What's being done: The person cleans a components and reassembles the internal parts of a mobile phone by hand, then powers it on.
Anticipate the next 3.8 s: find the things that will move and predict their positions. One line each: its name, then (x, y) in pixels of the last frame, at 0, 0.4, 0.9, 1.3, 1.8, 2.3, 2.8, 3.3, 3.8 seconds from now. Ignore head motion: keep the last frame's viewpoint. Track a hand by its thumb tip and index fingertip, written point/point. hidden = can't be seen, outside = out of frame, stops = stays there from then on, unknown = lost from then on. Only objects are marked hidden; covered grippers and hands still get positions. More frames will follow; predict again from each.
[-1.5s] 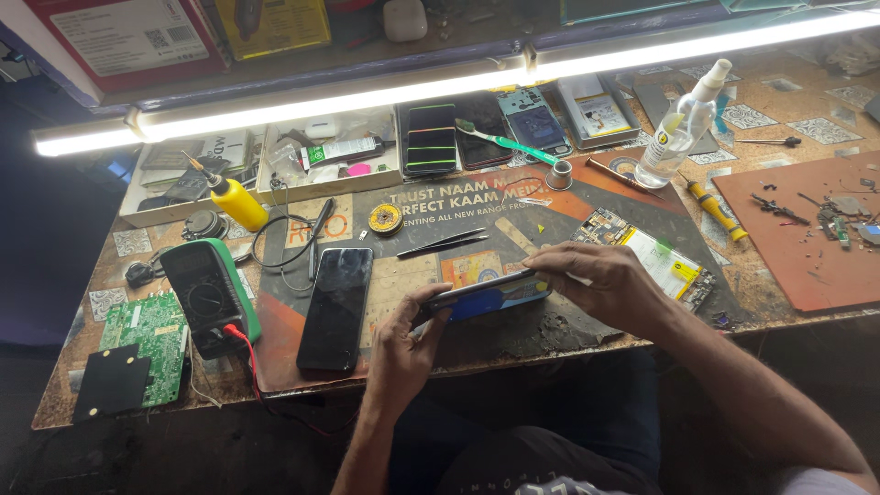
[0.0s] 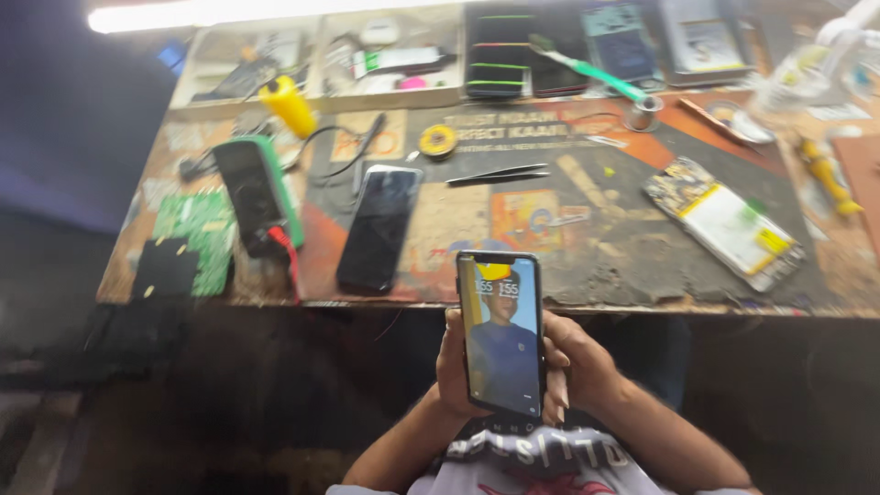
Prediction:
smartphone with dark frame and portrait lock screen: (500, 333) (521, 338) (531, 347) (534, 344) (478, 325) (472, 320) (473, 324) (501, 286) (507, 257)
left hand: (441, 311)/(555, 362) (470, 316)/(562, 346) (471, 332)/(553, 360) (488, 335)/(587, 356) (513, 349)/(507, 321) (522, 351)/(512, 329) (526, 350)/(512, 327) (518, 324)/(498, 201) (525, 272)/(497, 233)
right hand: (541, 312)/(520, 334) (569, 325)/(533, 335) (587, 339)/(553, 359) (615, 324)/(555, 334) (537, 347)/(548, 310) (538, 345)/(552, 332) (531, 348)/(537, 331) (583, 283)/(567, 262) (576, 288)/(579, 258)

